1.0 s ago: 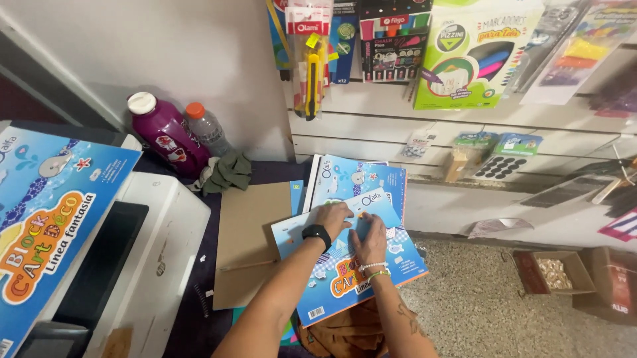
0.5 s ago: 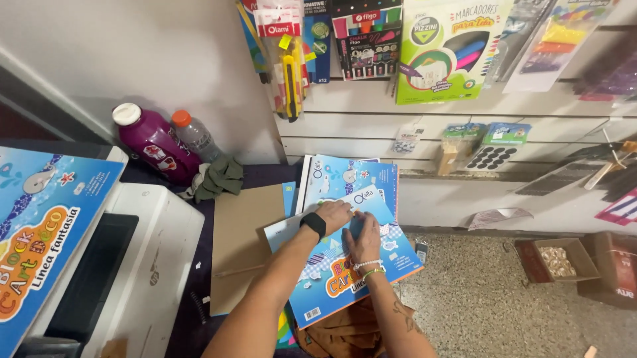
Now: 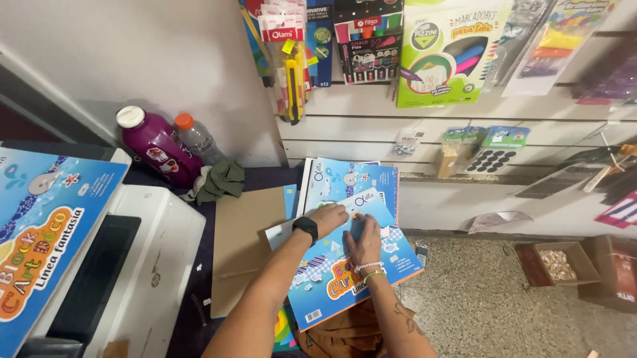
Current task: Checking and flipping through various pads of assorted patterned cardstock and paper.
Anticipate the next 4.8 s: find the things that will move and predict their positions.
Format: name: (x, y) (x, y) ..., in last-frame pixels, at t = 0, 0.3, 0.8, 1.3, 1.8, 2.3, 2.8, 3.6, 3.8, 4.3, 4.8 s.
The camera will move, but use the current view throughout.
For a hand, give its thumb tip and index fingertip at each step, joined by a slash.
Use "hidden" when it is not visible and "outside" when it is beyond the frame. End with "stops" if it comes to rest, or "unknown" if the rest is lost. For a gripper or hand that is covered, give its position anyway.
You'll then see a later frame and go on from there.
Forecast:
blue patterned cardstock pad (Línea trama): (344, 259) (344, 260) (344, 260) (345, 261) (340, 260) (388, 276) (349, 230) (351, 239) stops
Luma drawing pad with cardboard back: (249, 247) (249, 247) (249, 247) (249, 247) (249, 247) (249, 247) (249, 247) (249, 247) (250, 258) (261, 252) (244, 263)
wooden pencil: (240, 272) (240, 272) (240, 272) (240, 272) (240, 272) (240, 272) (240, 272) (204, 282) (208, 275) stops
left hand: (340, 217)/(339, 221) (347, 221)/(343, 221) (345, 218)/(347, 221) (344, 221)/(337, 226) (289, 247)/(278, 242) (305, 280)/(288, 268) (235, 310)/(234, 314) outside/(166, 351) (180, 343)/(174, 326) (230, 287)/(211, 276) (197, 297)/(197, 289)
right hand: (344, 233)/(359, 219) (344, 232)/(358, 220) (345, 234)/(359, 223) (345, 234)/(360, 222) (396, 246)/(411, 241) (428, 263)/(437, 257) (325, 232)/(324, 218) (221, 305)/(217, 285) (239, 331)/(229, 303) (258, 333)/(245, 304) (234, 335)/(228, 317)

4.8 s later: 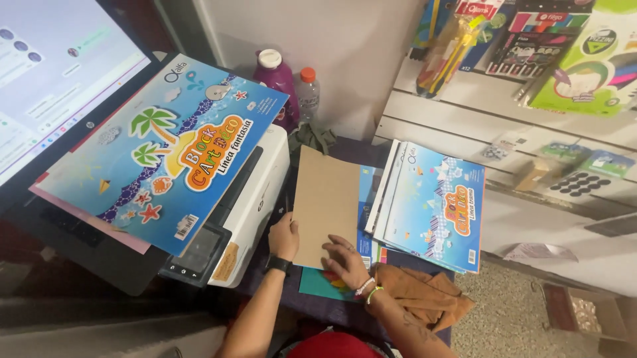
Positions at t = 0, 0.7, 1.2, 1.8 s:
Luma drawing pad with cardboard back: (326, 210) (408, 196) (383, 255) (412, 233)
left hand: (296, 222)/(294, 216) (393, 264)/(384, 280) (393, 233)/(387, 240) (400, 238)/(413, 233)
right hand: (325, 260)/(321, 245) (431, 255)/(394, 234) (417, 272)/(420, 249) (429, 266)/(442, 250)

